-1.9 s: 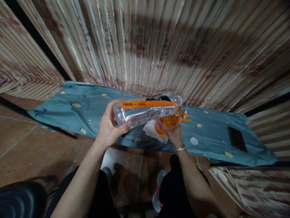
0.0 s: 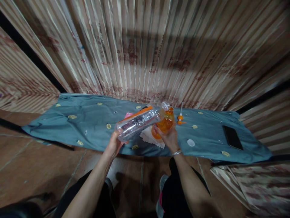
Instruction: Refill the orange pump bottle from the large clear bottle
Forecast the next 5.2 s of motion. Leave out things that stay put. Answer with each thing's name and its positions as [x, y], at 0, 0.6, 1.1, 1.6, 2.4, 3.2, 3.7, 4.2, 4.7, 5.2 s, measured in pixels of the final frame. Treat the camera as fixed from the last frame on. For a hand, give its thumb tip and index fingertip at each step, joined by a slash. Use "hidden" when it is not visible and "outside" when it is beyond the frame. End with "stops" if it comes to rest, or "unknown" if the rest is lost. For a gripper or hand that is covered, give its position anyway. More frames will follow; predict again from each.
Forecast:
large clear plastic bottle: [141, 122] [139, 114] [119, 107] [102, 113] [117, 120] stops
left hand: [123, 127]/[126, 124] [121, 126]/[127, 123] [106, 125]/[112, 119] [107, 130]/[108, 123] [121, 138]/[110, 128] [125, 141]/[113, 130] [155, 139]/[145, 121] [169, 129]/[158, 113] stops
right hand: [156, 126]/[166, 121] [156, 126]/[166, 121] [155, 127]/[167, 122] [155, 127]/[167, 123] [156, 127]/[168, 123] [156, 127]/[166, 121] [155, 128]/[168, 117] [157, 130]/[163, 117] [186, 124]/[179, 118] [181, 119]/[178, 120]

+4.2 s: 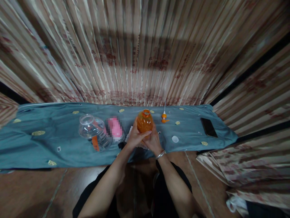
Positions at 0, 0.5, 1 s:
right hand: [141, 134]/[146, 119] [169, 123]/[163, 117] [165, 118]/[162, 119]

